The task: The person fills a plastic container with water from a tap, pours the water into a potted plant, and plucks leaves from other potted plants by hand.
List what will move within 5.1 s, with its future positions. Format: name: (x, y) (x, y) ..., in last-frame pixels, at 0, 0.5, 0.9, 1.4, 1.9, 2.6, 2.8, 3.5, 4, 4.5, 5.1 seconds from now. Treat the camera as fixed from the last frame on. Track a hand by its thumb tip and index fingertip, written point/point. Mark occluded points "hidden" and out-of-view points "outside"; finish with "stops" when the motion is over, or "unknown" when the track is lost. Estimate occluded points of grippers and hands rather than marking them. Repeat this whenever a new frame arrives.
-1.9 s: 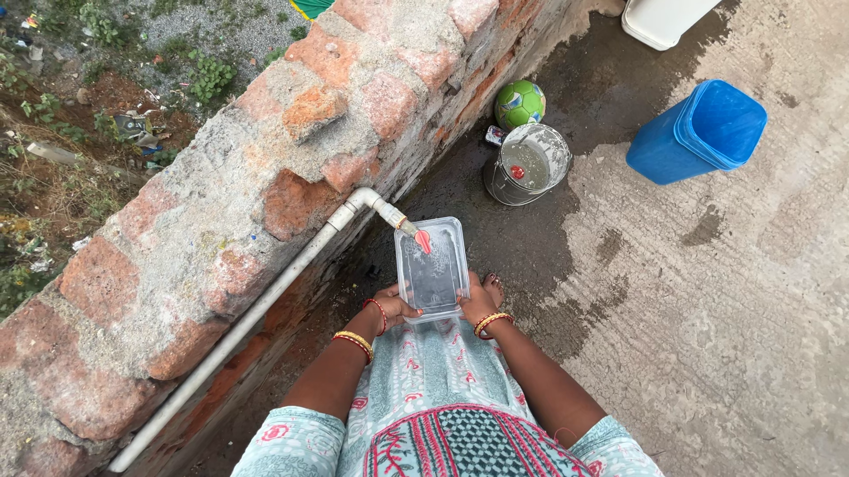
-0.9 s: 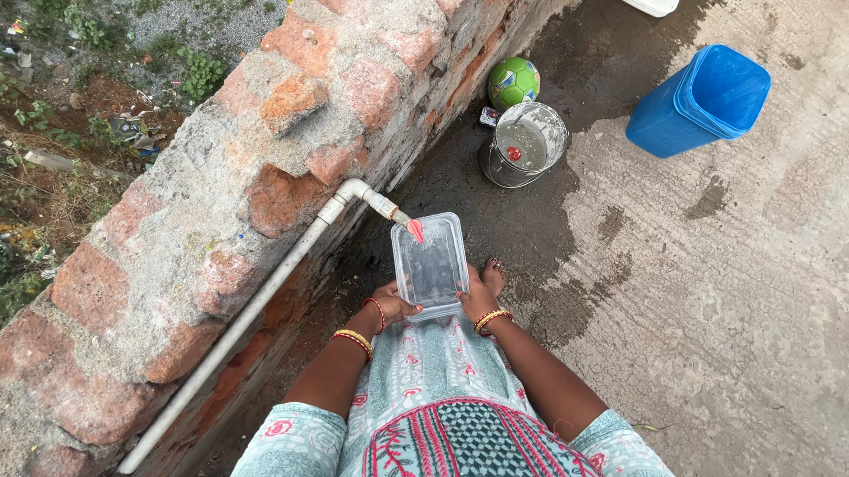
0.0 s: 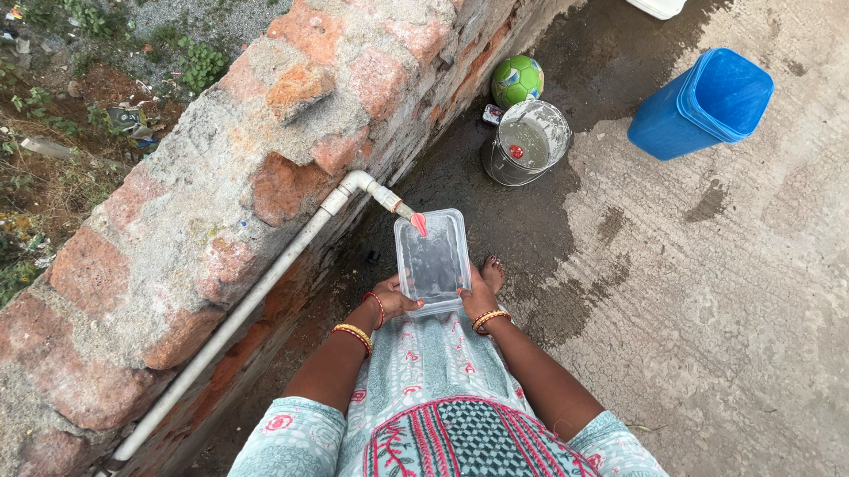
clear rectangular plastic container: (432, 262) (432, 261) (432, 261) (431, 261) (428, 260) (428, 259) (428, 258) (427, 264) (433, 271) (427, 274) (433, 286)
red tap handle: (419, 224) (419, 224) (419, 224) (419, 224) (419, 224) (419, 224) (419, 224) (419, 224) (419, 224) (419, 224) (420, 251)
left hand: (420, 305)/(410, 272) (420, 305)/(408, 273) (419, 303)/(409, 273) (420, 307)/(412, 279) (418, 306)/(407, 277) (422, 306)/(411, 280) (421, 304)/(414, 280) (423, 305)/(415, 284) (414, 279)/(411, 276) (406, 302)/(405, 272) (408, 310)/(410, 282)
right hand: (460, 290)/(465, 255) (459, 290)/(463, 255) (460, 290)/(462, 258) (460, 290)/(461, 258) (460, 288)/(461, 255) (462, 287)/(461, 253) (460, 286)/(461, 252) (461, 301)/(454, 276) (465, 309)/(457, 281) (460, 299)/(461, 277) (435, 254)/(432, 237)

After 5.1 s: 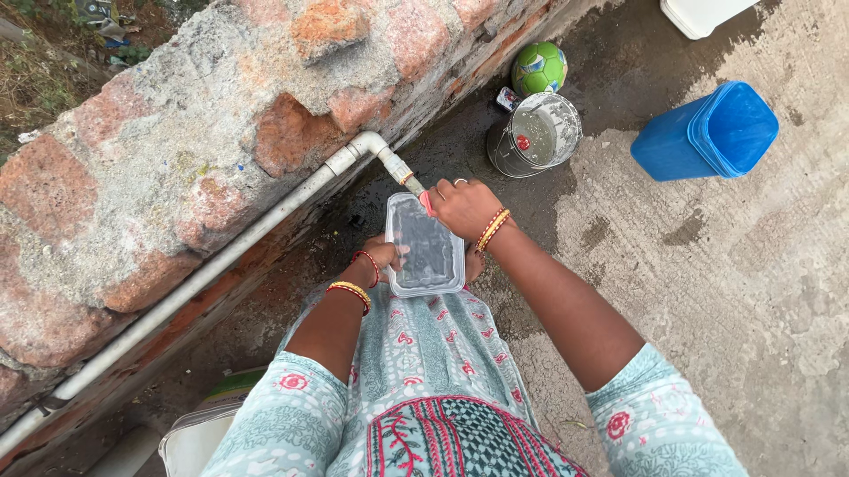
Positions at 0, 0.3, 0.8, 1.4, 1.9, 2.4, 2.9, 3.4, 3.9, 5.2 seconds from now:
clear rectangular plastic container: (426, 245) (430, 247) (427, 251) (430, 254) (471, 284) (554, 299) (791, 308) outside outside outside
red tap handle: (427, 201) (427, 206) (425, 216) (424, 229) (424, 229) (424, 229) hidden hidden hidden hidden
left hand: (395, 263)/(404, 236) (399, 266)/(409, 236) (395, 271)/(404, 237) (397, 278)/(405, 246) (433, 291)/(449, 266) (509, 297)/(528, 274) (740, 300)/(725, 292) outside outside outside
right hand: (437, 213)/(438, 194) (437, 208)/(439, 195) (442, 205)/(439, 194) (451, 212)/(459, 226) (490, 311)/(494, 306) (561, 338)/(576, 322) (839, 369)/(828, 344) outside outside outside

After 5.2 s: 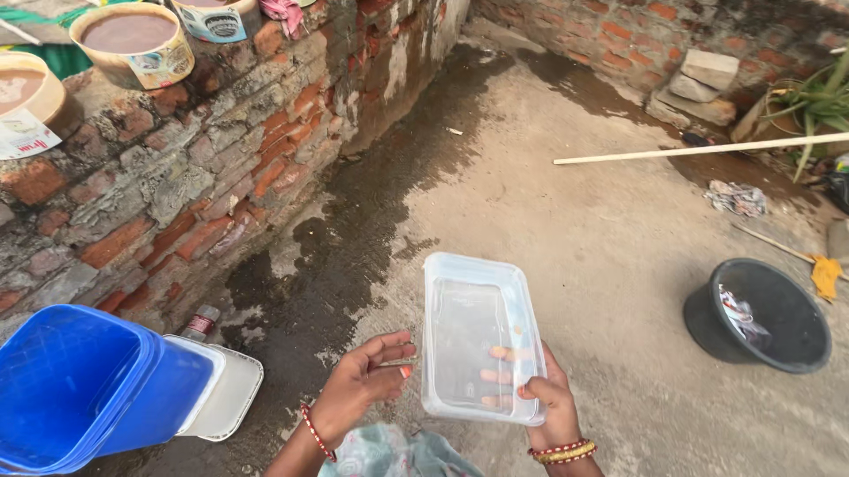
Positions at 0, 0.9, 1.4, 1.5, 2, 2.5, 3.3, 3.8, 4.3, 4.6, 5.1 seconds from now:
clear rectangular plastic container: (482, 339) (495, 99) (471, 26) (466, 13) outside outside outside outside outside outside outside
left hand: (401, 376)/(406, 341) (466, 90)/(445, 110) (465, 23)/(459, 44) (462, 14)/(455, 32) outside outside outside outside outside outside outside
right hand: (526, 394)/(516, 334) (529, 122)/(519, 105) (505, 39)/(486, 30) (499, 23)/(480, 15) outside outside outside outside outside outside outside

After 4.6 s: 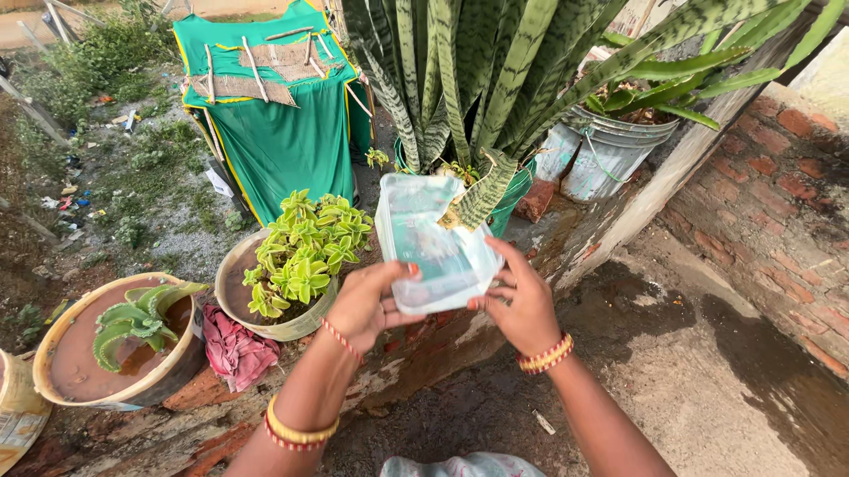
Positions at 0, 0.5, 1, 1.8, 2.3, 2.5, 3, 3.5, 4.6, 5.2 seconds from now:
clear rectangular plastic container: (435, 244) (425, 243) (419, 307) (416, 352) (442, 346) (476, 345) (571, 341) (589, 242) (611, 187) (615, 230)
left hand: (405, 271)/(417, 272) (389, 274)/(401, 273) (376, 356)/(398, 330) (374, 412)/(392, 371) (398, 403)/(415, 364) (428, 401)/(445, 365) (525, 389)/(538, 359) (546, 254)/(559, 261) (542, 290)/(562, 281) (516, 285)/(538, 284)
right hand: (470, 303)/(488, 242) (480, 312)/(504, 261) (511, 398)/(515, 366) (487, 440)/(490, 406) (538, 419)/(524, 375) (548, 412)/(534, 364) (609, 394)/(612, 361) (623, 260)/(625, 247) (640, 190)/(660, 181) (652, 227)/(645, 227)

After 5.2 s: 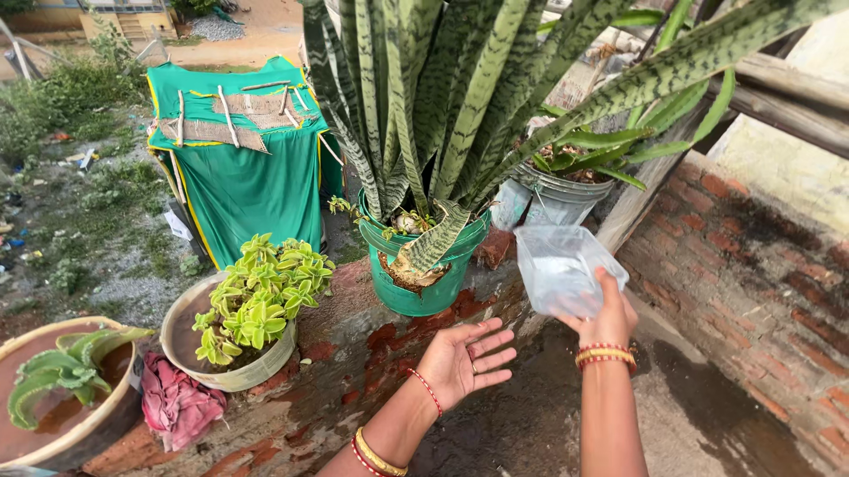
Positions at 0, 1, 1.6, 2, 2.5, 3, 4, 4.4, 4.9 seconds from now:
clear rectangular plastic container: (568, 270) (563, 279) (536, 234) (539, 322) (460, 360) (371, 378) (373, 351) (399, 271) (395, 337)
left hand: (479, 323)/(500, 322) (476, 296)/(504, 304) (475, 306)/(502, 313) (469, 348)/(478, 350) (434, 378)/(437, 367) (339, 377)/(356, 375) (342, 400)/(357, 384) (375, 372)/(385, 353) (356, 394)/(355, 377)
right hand: (599, 268)/(595, 268) (588, 272)/(584, 275) (571, 233)/(566, 236) (573, 333)/(570, 334) (508, 385)/(510, 361) (404, 439)/(397, 386) (406, 384)/(407, 308) (423, 317)/(444, 263) (420, 376)/(429, 302)

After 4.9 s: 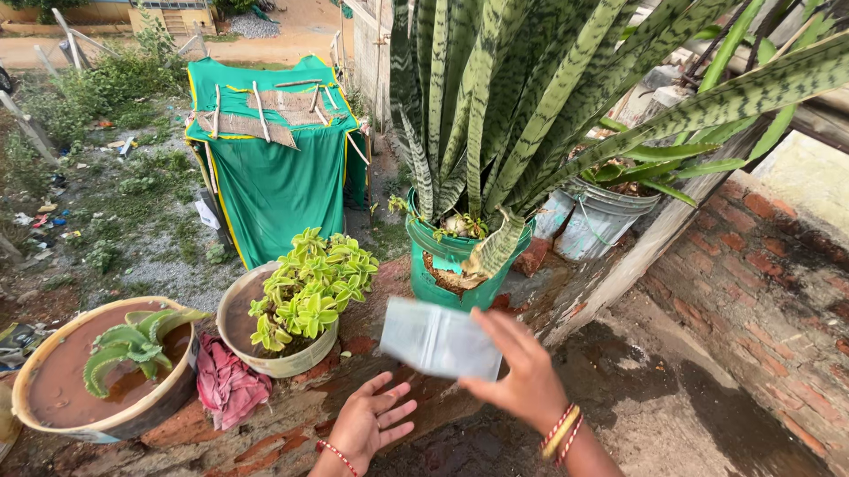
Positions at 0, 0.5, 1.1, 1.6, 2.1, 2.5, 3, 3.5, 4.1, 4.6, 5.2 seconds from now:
clear rectangular plastic container: (440, 341) (442, 366) (448, 381) (441, 415) (428, 428) (425, 458) outside outside outside outside (382, 476)
left hand: (391, 394)/(387, 377) (394, 406)/(388, 391) (391, 420)/(399, 414) (391, 418)/(412, 431) (410, 471)/(396, 446) outside/(381, 470) outside outside outside outside outside
right hand: (462, 382)/(478, 310) (465, 401)/(476, 329) (468, 427)/(471, 359) (459, 475)/(447, 419) outside outside outside outside outside outside outside/(437, 467)

